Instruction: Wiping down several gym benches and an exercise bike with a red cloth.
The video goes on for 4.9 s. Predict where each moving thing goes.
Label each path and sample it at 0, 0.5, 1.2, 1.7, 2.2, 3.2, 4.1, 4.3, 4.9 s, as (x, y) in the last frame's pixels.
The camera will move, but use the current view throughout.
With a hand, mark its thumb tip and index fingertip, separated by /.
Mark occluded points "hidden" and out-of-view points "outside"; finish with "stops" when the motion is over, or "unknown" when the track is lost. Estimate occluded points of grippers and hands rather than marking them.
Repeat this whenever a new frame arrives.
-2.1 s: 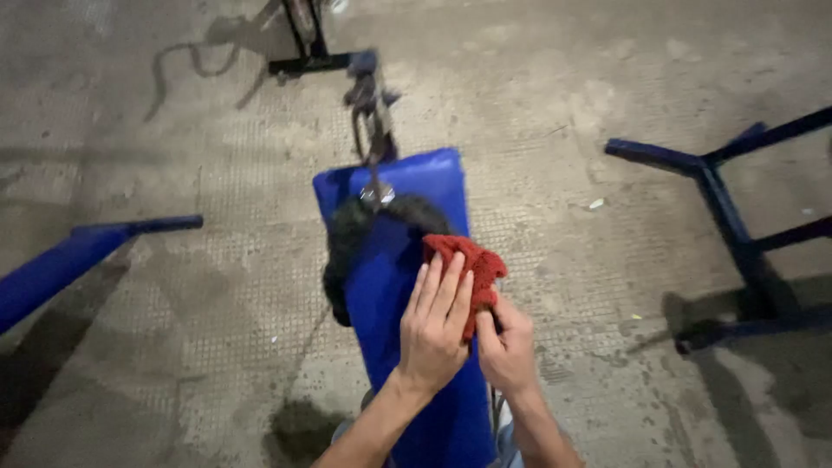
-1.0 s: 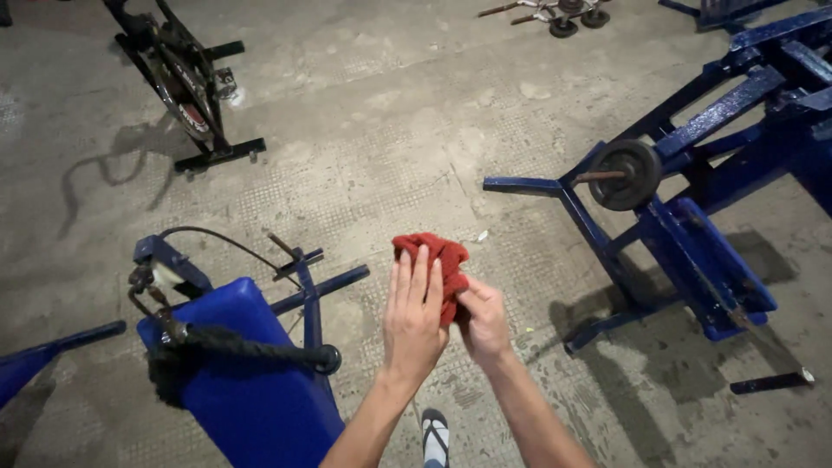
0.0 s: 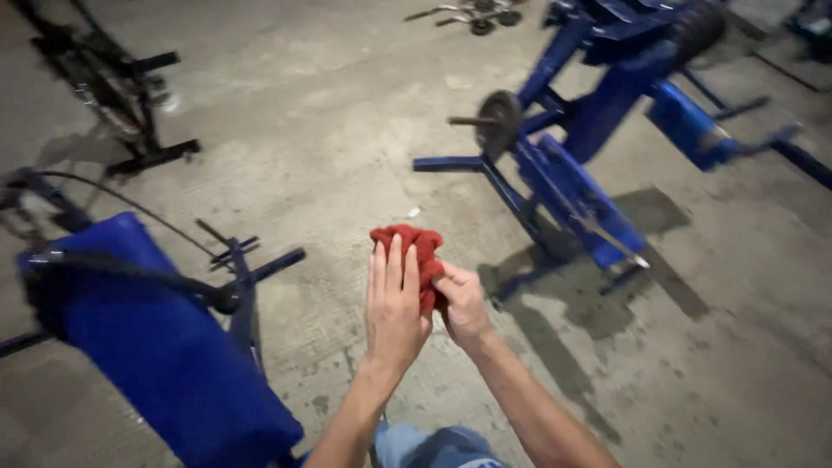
red cloth: (411, 260) (661, 315) outside outside outside outside outside outside outside
left hand: (427, 292)/(412, 243) (672, 349)/(691, 296) outside outside outside outside outside outside outside
right hand: (433, 276)/(416, 265) (674, 342)/(657, 316) outside outside outside outside outside outside outside

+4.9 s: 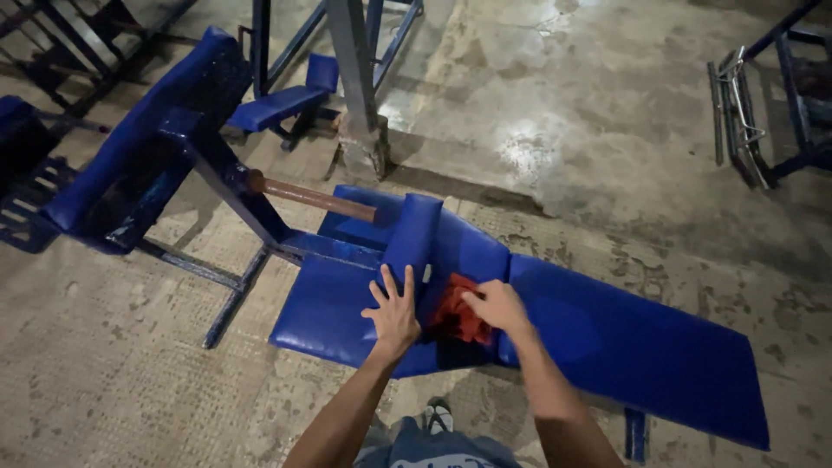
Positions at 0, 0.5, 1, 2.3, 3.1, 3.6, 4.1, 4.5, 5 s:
blue padded lever arm of the bench: (382, 257) (385, 259) (370, 244) (282, 199) (172, 174) (93, 171) (95, 192) (123, 211) (154, 231)
left hand: (406, 313)/(407, 265) (418, 323)/(407, 269) (404, 303)/(388, 244) (280, 260)/(253, 194) (180, 220)/(149, 156) (94, 208)/(101, 177) (108, 224)/(119, 214) (134, 244)/(141, 224) (161, 269)/(170, 249)
right hand: (463, 294)/(474, 296) (418, 276)/(403, 287) (406, 248)/(395, 241) (300, 216)/(303, 219) (217, 190)/(221, 196) (113, 190)/(126, 193) (122, 217)/(137, 217) (132, 234)/(153, 237) (150, 253)/(170, 256)

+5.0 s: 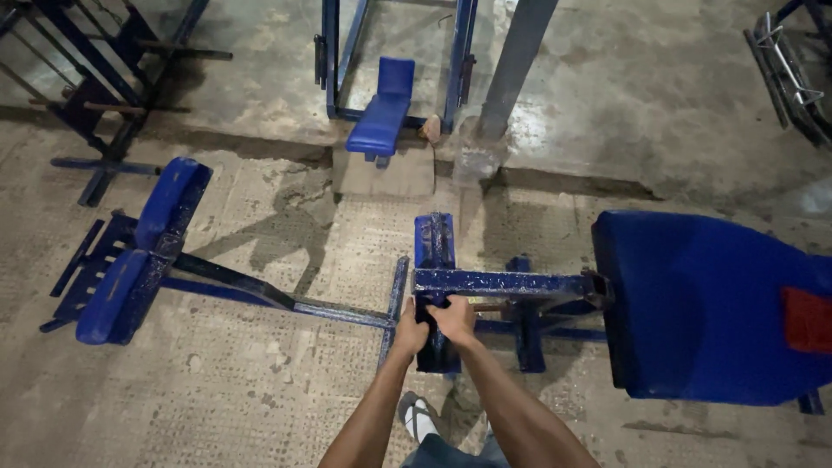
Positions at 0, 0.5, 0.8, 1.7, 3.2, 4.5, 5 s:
red cloth: (809, 320) (809, 320) (809, 320) (809, 320) outside outside outside
left hand: (422, 321)/(413, 296) (427, 309)/(403, 280) (436, 305)/(416, 275) (714, 395)/(704, 350) (829, 353)/outside outside outside
right hand: (428, 307)/(441, 305) (427, 311)/(440, 307) (434, 302)/(445, 304) (741, 399)/(738, 393) (829, 338)/(828, 335) outside/(829, 300) outside

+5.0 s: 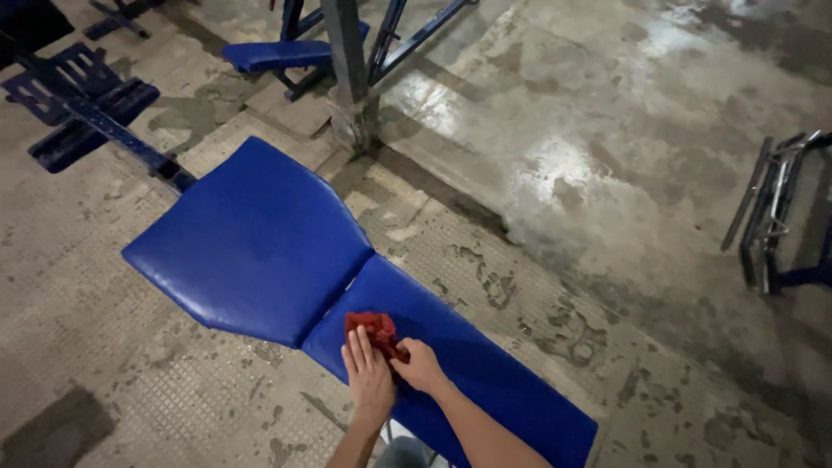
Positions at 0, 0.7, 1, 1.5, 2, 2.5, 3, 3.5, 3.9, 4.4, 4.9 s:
red cloth: (373, 333) (354, 294) (355, 292) (362, 290) (372, 286) (373, 285) (374, 288) (374, 292) (373, 294) (379, 295) (383, 311)
left hand: (384, 367)/(369, 343) (371, 325)/(354, 299) (370, 327)/(353, 299) (373, 321)/(361, 298) (389, 324)/(376, 287) (390, 323)/(379, 288) (393, 325)/(379, 290) (401, 325)/(376, 283) (402, 323)/(374, 284) (401, 322)/(372, 281) (413, 324)/(383, 314)
right hand: (391, 361)/(399, 348) (374, 315)/(376, 305) (375, 312)/(378, 302) (376, 312)/(380, 302) (383, 315)/(389, 306) (389, 313)/(394, 307) (398, 314)/(399, 312) (398, 314)/(397, 312) (393, 315)/(402, 316) (395, 309)/(399, 313) (400, 311)/(404, 310)

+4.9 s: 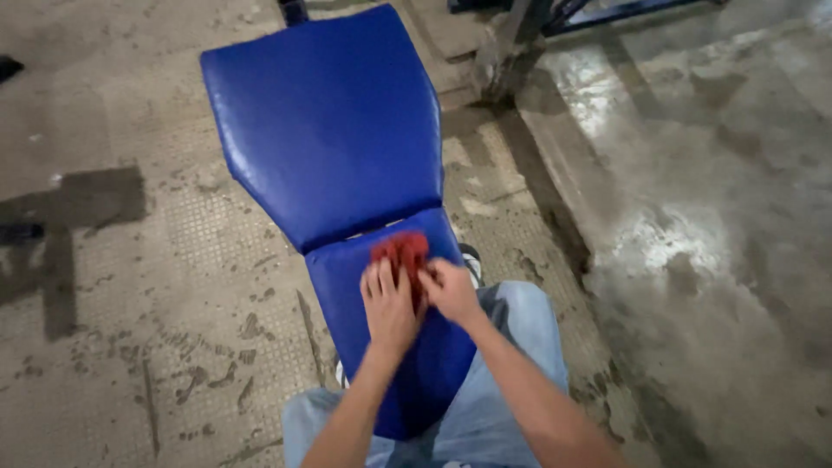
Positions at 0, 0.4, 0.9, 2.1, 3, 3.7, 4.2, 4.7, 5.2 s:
red cloth: (402, 260) (389, 256) (388, 255) (380, 278) (346, 204) (309, 149) (283, 107) (255, 70) (247, 58)
left hand: (425, 294)/(401, 263) (399, 288)/(377, 231) (408, 291)/(407, 255) (392, 294)/(379, 273) (361, 219)/(330, 195) (323, 165)/(298, 142) (296, 123)/(274, 100) (266, 86)/(239, 61) (255, 73)/(234, 51)
right hand: (421, 273)/(425, 274) (414, 272)/(418, 278) (424, 283)/(443, 257) (407, 328)/(413, 284) (370, 261)/(364, 199) (339, 205)/(330, 149) (311, 157)/(301, 108) (278, 120)/(271, 71) (267, 105)/(257, 56)

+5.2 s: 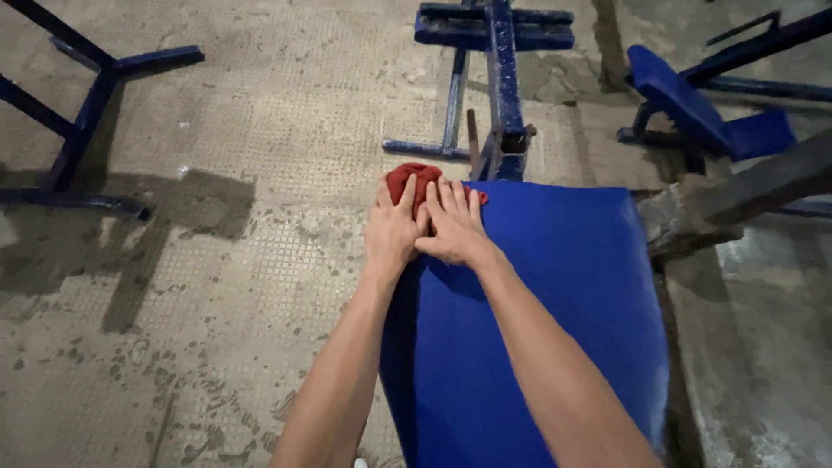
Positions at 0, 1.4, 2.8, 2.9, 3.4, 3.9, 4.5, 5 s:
red cloth: (422, 189) outside (496, 394) (495, 379) (494, 304) (491, 231) (493, 197) (493, 246)
left hand: (425, 210)/(412, 178) outside (500, 423)/(498, 378) (503, 405)/(497, 362) (504, 330)/(497, 287) (505, 254)/(499, 216) (506, 212)/(499, 181) (506, 269)/(502, 236)
right hand: (420, 246)/(433, 185) outside outside/(509, 381) (486, 452)/(507, 364) (487, 368)/(504, 291) (488, 289)/(504, 221) (492, 239)/(509, 181) (494, 302)/(509, 239)

